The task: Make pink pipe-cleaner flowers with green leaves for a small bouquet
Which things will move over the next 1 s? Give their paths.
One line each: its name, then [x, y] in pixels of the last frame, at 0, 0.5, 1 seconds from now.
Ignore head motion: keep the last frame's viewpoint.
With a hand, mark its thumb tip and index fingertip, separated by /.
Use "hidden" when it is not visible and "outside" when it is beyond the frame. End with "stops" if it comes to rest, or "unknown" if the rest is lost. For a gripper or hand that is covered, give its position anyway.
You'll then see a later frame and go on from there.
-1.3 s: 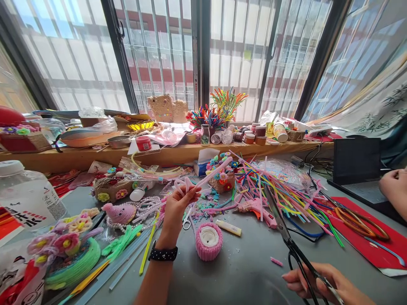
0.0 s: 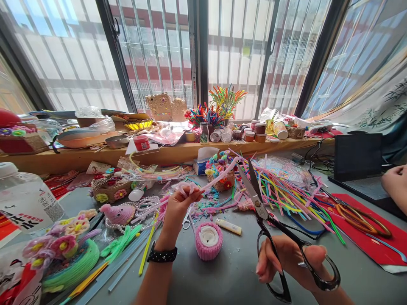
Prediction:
light pink pipe cleaner: [211, 182] [212, 186] [215, 194]
left hand: [199, 192]/[198, 192] [201, 195]/[199, 195] [204, 201]/[201, 198]
right hand: [324, 250]/[281, 273] [324, 245]/[285, 272] [323, 250]/[280, 264]

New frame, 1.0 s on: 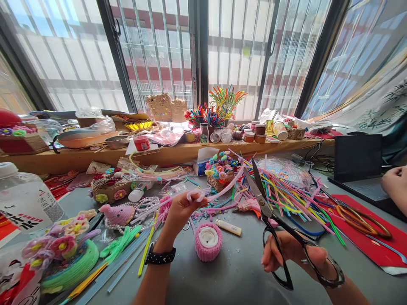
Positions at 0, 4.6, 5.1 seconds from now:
black-handled scissors: [272, 220] [249, 204] [267, 227]
light pink pipe cleaner: [215, 195] [205, 188] [193, 180]
left hand: [204, 202]/[201, 199] [197, 191]/[198, 193] [186, 187]/[186, 187]
right hand: [323, 252]/[281, 266] [249, 218]/[254, 233] unknown

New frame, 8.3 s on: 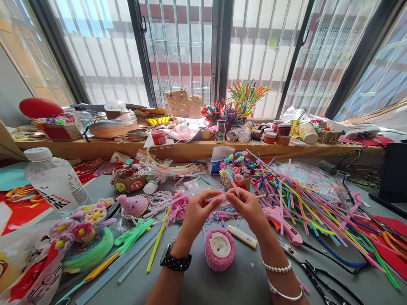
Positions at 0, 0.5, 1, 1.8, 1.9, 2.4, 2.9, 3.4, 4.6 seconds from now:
light pink pipe cleaner: [225, 196] [225, 193] [226, 199] [225, 195] [225, 195] [225, 196] [224, 198] [213, 191] [219, 193]
left hand: [222, 199]/[223, 195] [220, 196]/[224, 195] [228, 206]/[224, 205] [227, 201]/[229, 199] [227, 201]/[231, 202] [229, 203]/[228, 199] [226, 201]/[226, 204] [211, 192]/[210, 192] [219, 197]/[215, 197]
right hand: [227, 196]/[229, 201] [228, 195]/[230, 198] [229, 200]/[230, 202] [229, 194]/[228, 198] [228, 194]/[227, 199] [227, 195]/[229, 202] [228, 195]/[227, 200] [237, 196]/[231, 195] [230, 201]/[227, 203]

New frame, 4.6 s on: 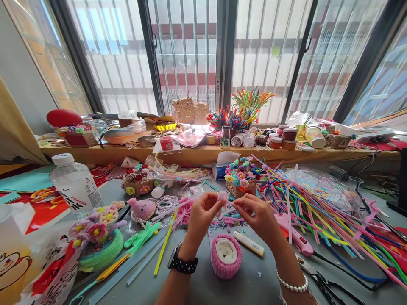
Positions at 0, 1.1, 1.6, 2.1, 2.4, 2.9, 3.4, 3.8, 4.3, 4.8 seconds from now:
left hand: [225, 202]/[220, 202] [230, 206]/[227, 203] [230, 204]/[235, 200] [226, 204]/[227, 198] [221, 204]/[225, 202] [218, 201]/[220, 201] [217, 198]/[219, 196] [224, 202]/[225, 200] [229, 203]/[233, 199] [224, 202]/[228, 205]
right hand: [236, 205]/[233, 208] [234, 202]/[229, 198] [234, 200]/[229, 200] [234, 202]/[230, 203] [234, 202]/[229, 194] [235, 203]/[232, 205] [236, 201]/[237, 194] [235, 199]/[235, 196] [235, 199]/[234, 198] [235, 199]/[233, 200]

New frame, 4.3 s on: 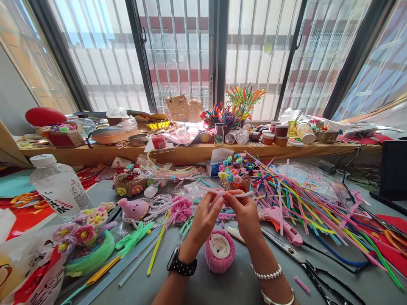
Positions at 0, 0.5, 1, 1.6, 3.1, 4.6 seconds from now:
light pink pipe cleaner: [223, 194] [222, 196] [221, 198] [225, 204] [229, 191] [221, 193]
left hand: [221, 200]/[225, 195] [217, 199]/[221, 202] [218, 202]/[217, 216] [220, 214]/[217, 224] [222, 200]/[224, 214] [214, 191]/[214, 211]
right hand: [227, 195]/[226, 195] [227, 195]/[225, 197] [225, 198]/[220, 198] [221, 204]/[216, 206] [238, 195]/[226, 195] [225, 196]/[224, 198]

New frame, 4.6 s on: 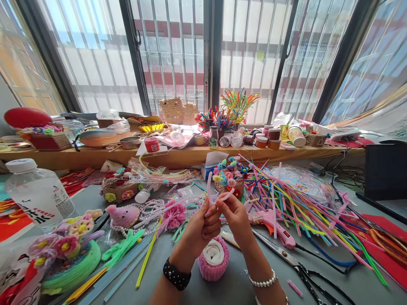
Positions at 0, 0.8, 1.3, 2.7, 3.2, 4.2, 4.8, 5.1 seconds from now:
light pink pipe cleaner: [215, 197] [214, 198] [214, 198] [222, 202] [223, 201] [224, 200] stops
left hand: [208, 195]/[207, 216] [213, 203]/[216, 207] [213, 204]/[214, 211] [220, 211]/[216, 207] [217, 210]/[214, 216] [217, 212]/[218, 212] [219, 213]/[220, 214] [220, 212]/[221, 208]
right hand: [219, 201]/[218, 203] [217, 202]/[217, 203] [220, 201]/[219, 202] [226, 195]/[227, 205] [227, 196]/[226, 203] [219, 204]/[219, 211] [223, 204]/[223, 213] [223, 201]/[222, 210]

